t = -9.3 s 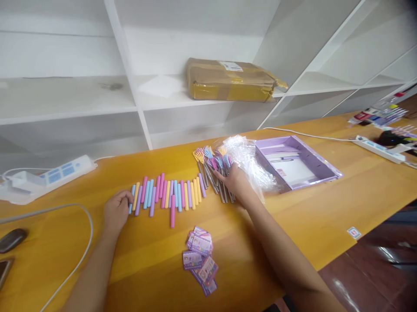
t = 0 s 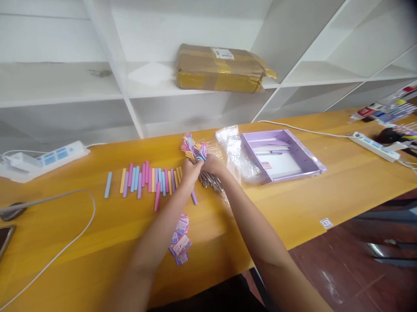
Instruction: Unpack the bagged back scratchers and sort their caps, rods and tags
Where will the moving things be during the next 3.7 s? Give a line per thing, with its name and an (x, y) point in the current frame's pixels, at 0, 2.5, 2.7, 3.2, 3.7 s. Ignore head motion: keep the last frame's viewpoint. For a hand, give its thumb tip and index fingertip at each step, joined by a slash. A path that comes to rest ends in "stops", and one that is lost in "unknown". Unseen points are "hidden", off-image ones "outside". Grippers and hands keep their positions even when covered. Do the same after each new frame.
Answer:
bunch of back scratchers: (197, 159) hidden hidden hidden (239, 176)

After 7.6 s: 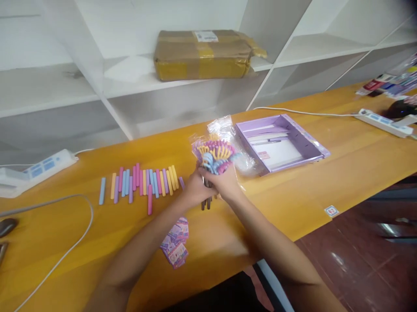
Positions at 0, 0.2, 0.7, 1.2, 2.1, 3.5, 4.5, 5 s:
bunch of back scratchers: (212, 165) (202, 153) (190, 153) (182, 151) hidden (181, 161) (184, 160) (187, 156)
left hand: (220, 186)/(215, 173) (210, 174)/(203, 167) (191, 199)/(190, 189) (191, 204)/(195, 194) (176, 188)/(177, 182) (103, 187)/(99, 178) (167, 170)/(168, 163) (183, 173)/(180, 159)
right hand: (198, 169)/(200, 160) (192, 154)/(195, 153) (181, 154)/(183, 154) (174, 157)/(181, 143) unknown

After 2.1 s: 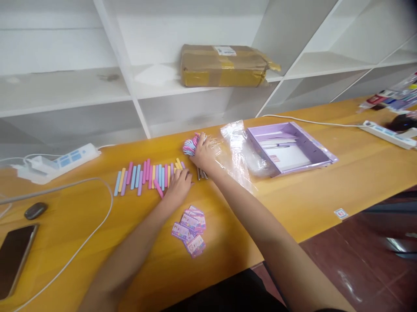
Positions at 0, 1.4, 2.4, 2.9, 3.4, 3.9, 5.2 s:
bunch of back scratchers: hidden (197, 159) (200, 157) (204, 154) (202, 157) stops
blue telescopic back scratcher: hidden hidden (200, 168) (200, 168) (208, 161) (205, 165) (221, 159)
blue handle cap: (117, 183) (117, 183) (117, 183) (117, 183) (117, 183) (120, 178) (180, 205)
left hand: (192, 183)/(193, 178) (125, 178)/(121, 169) (185, 165)/(186, 159) (200, 168)/(199, 155) (183, 169)/(185, 166) (119, 180)/(114, 178) (180, 202)/(183, 197)

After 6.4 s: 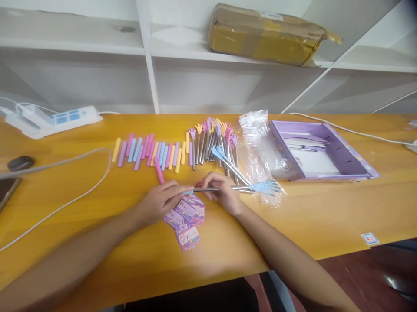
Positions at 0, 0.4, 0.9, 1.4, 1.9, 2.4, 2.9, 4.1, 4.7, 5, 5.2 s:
blue telescopic back scratcher: (235, 188) (235, 191) (235, 194) (229, 202) (211, 177) (205, 182) (198, 188) (233, 184) (317, 204) (322, 202) (314, 201)
blue handle cap: (184, 192) (181, 199) (180, 200) (179, 205) (174, 192) (172, 193) (171, 195) (165, 219) (171, 235) (180, 224) (181, 222)
left hand: (181, 196)/(193, 188) (183, 200)/(194, 195) (183, 201)/(194, 196) (189, 207)/(188, 203) (181, 193)/(181, 190) (180, 195)/(179, 192) (179, 198)/(178, 195) (189, 209)/(175, 222) (190, 239)/(180, 244) (189, 226)/(179, 233) (192, 225)/(180, 233)
right hand: (210, 182)/(204, 190) (210, 187)/(205, 196) (207, 189)/(203, 198) (201, 194)/(197, 201) (241, 160)/(228, 171) (230, 169)/(216, 179) (218, 180)/(204, 187) (293, 138)/(286, 161) unknown

